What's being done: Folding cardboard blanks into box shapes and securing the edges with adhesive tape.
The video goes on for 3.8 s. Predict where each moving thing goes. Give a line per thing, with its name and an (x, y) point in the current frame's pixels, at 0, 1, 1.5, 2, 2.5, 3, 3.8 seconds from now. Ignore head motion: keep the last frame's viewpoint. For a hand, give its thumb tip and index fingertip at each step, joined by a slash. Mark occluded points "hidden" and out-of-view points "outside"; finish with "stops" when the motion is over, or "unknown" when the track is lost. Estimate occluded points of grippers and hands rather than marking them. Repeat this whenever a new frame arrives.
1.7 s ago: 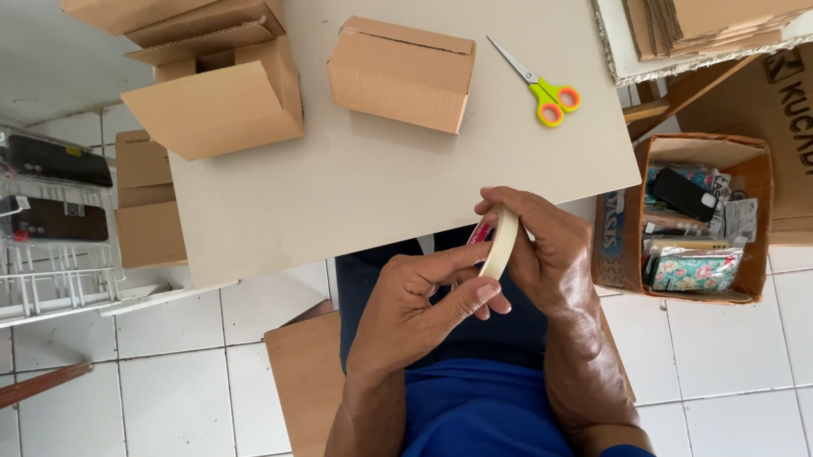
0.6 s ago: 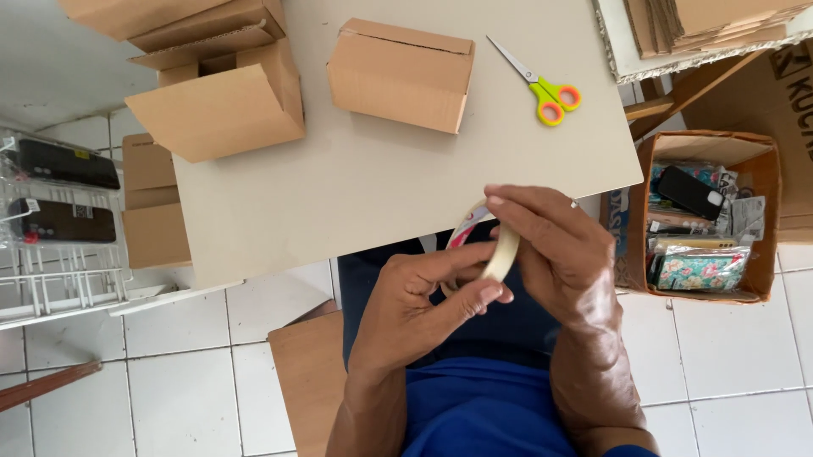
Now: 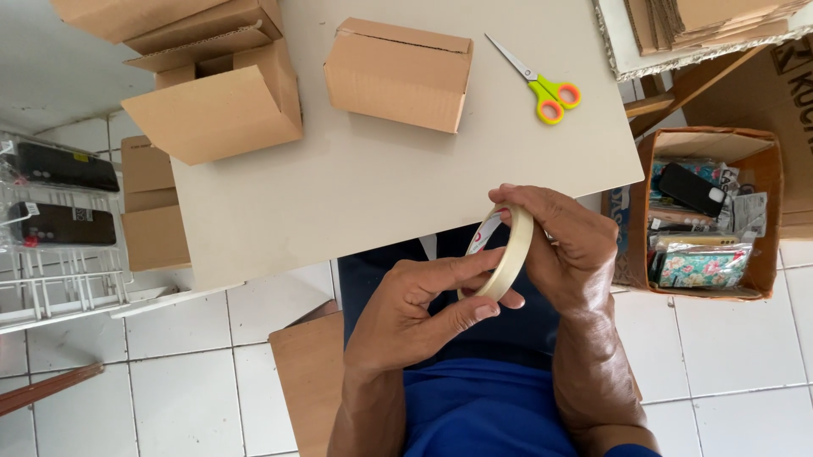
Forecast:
roll of clear tape: (497, 254) (491, 254) (447, 265) (431, 266) (424, 256) stops
left hand: (495, 306)/(508, 249) (490, 301)/(496, 278) (413, 217)/(435, 205) (419, 199)/(437, 193) (417, 189)/(431, 186) (420, 190)/(434, 188) (425, 193)/(437, 191)
right hand: (509, 208)/(503, 194) (501, 212)/(504, 198) (465, 268)/(462, 236) (437, 263)/(451, 257) (425, 249)/(432, 238) (430, 246)/(452, 255) (429, 253)/(437, 244)

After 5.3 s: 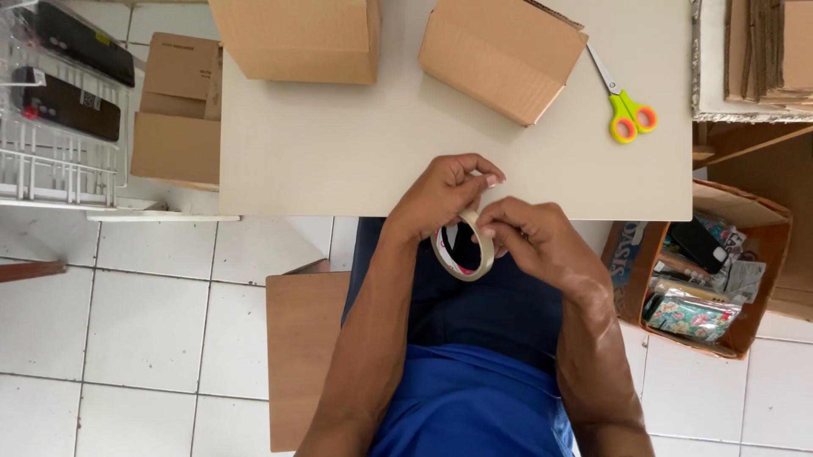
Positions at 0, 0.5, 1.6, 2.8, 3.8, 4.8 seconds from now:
roll of clear tape: (462, 245) (458, 245) (477, 201) (475, 180) (483, 192) (488, 196)
left hand: (492, 181)/(501, 178) (496, 180)/(504, 179) (510, 219)/(504, 153) (502, 158)/(502, 133) (516, 183)/(507, 153) (527, 183)/(516, 155)
right hand: (486, 229)/(476, 226) (474, 222)/(466, 225) (498, 173)/(508, 174) (503, 149)/(496, 135) (505, 146)/(503, 151) (510, 147)/(509, 156)

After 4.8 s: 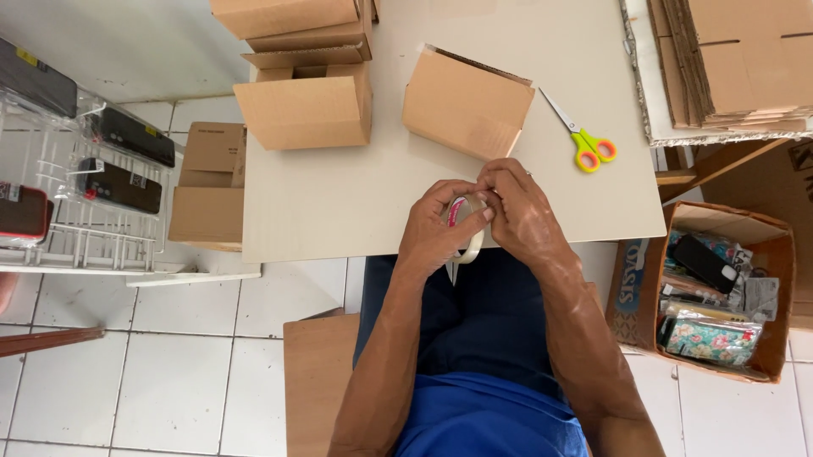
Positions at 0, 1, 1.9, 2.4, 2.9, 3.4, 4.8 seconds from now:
roll of clear tape: (465, 228) (458, 237) (457, 240) (458, 244) (457, 248) (459, 251) (463, 259)
green and orange scissors: (581, 136) (581, 136) (587, 141) (597, 155) (548, 241) (559, 240) (579, 218)
left hand: (495, 214)/(484, 193) (484, 226)/(488, 202) (462, 215)/(470, 203) (461, 221)/(468, 209) (466, 224)/(475, 210) (468, 227)/(475, 209) (469, 232)/(477, 205)
right hand: (479, 187)/(478, 193) (483, 189)/(481, 197) (600, 161)/(600, 148) (613, 180)/(602, 160) (568, 264)/(539, 232) (588, 259)/(556, 232) (602, 240)/(599, 219)

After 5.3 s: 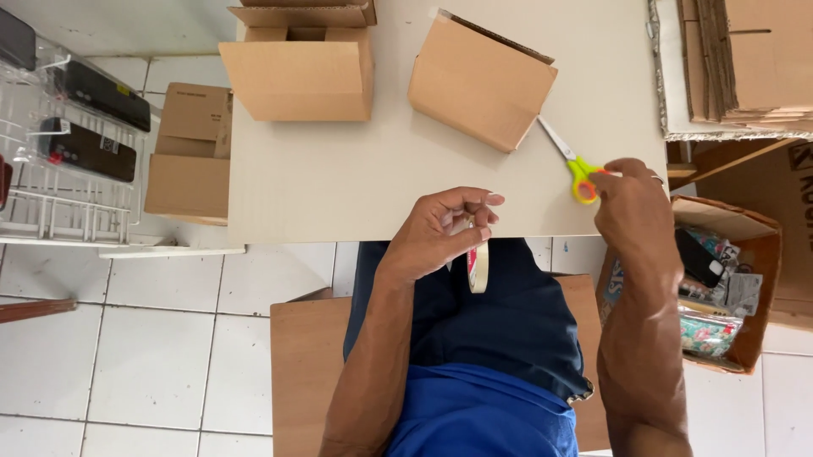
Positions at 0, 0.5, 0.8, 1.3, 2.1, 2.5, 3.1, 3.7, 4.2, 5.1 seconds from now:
roll of clear tape: (476, 256) (485, 258) (489, 256) (514, 225) (604, 142) stops
small brown cardboard box: (483, 81) (483, 81) (483, 81) (483, 81) (480, 82) (475, 106) (468, 116) stops
left hand: (488, 231)/(497, 202) (501, 243)/(517, 204) (502, 239)/(513, 182) (517, 218)/(497, 151) (497, 105)/(502, 87) (486, 144)/(489, 127) (491, 158)/(503, 96) (479, 131)/(476, 91) (494, 174)/(493, 109) (473, 135)/(458, 91)
right hand: (614, 194)/(590, 181) (509, 200)/(509, 192) (574, 170)/(570, 172) (506, 260)/(538, 231) (577, 159)/(610, 134) (518, 130)/(562, 92) (508, 143)/(549, 107) (512, 146)/(552, 115) (513, 149)/(551, 115) (514, 135)/(561, 112)

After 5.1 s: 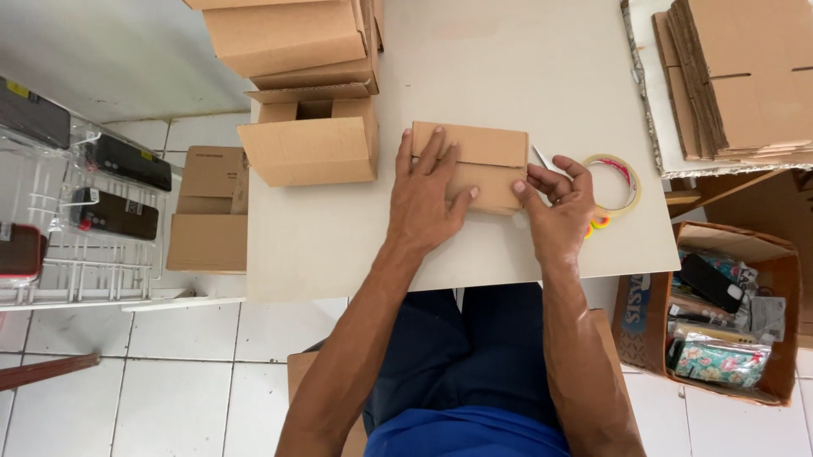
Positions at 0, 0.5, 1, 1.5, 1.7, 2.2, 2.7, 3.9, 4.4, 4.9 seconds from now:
small brown cardboard box: (469, 168) (467, 166) (474, 179) (486, 198) (488, 199) (490, 208) (487, 208) (474, 206) stops
left hand: (476, 189)/(458, 149) (487, 219)/(475, 157) (465, 182)/(476, 155) (479, 182)/(480, 159) (456, 194)/(466, 181) (455, 238)/(461, 218) (456, 244)/(459, 217) (463, 251)/(457, 215) (455, 250)/(455, 220) (464, 255)/(463, 246)
right hand: (515, 184)/(558, 160) (520, 173)/(556, 142) (527, 167)/(550, 130) (537, 160)/(554, 135) (542, 160)/(554, 136) (541, 163)/(544, 143) (555, 168)/(557, 147) (519, 159)/(526, 139) (495, 157)/(526, 134) (493, 161)/(524, 135)

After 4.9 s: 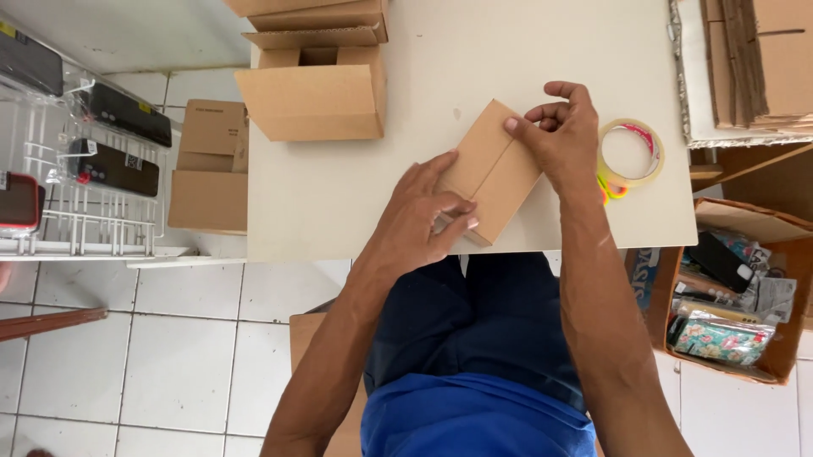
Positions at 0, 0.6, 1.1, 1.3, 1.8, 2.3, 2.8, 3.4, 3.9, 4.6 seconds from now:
small brown cardboard box: (490, 171) (472, 178) (471, 178) (474, 178) (474, 176) (472, 178) (471, 176) (468, 177) (470, 189) (470, 192)
left hand: (473, 220)/(473, 210) (508, 173)/(498, 163) (510, 176)/(501, 159) (511, 177)/(501, 158) (512, 174)/(513, 141) (508, 175)/(510, 149) (509, 173)/(510, 147) (511, 172)/(510, 147) (527, 284)/(508, 206) (434, 182)/(422, 164)
right hand: (510, 120)/(546, 93) (547, 126)/(538, 130) (523, 134)/(520, 136) (513, 133)/(514, 139) (509, 137)/(513, 143) (514, 135)/(516, 139) (517, 132)/(514, 138) (517, 127)/(515, 132) (509, 129)/(505, 137) (588, 146)/(527, 153)

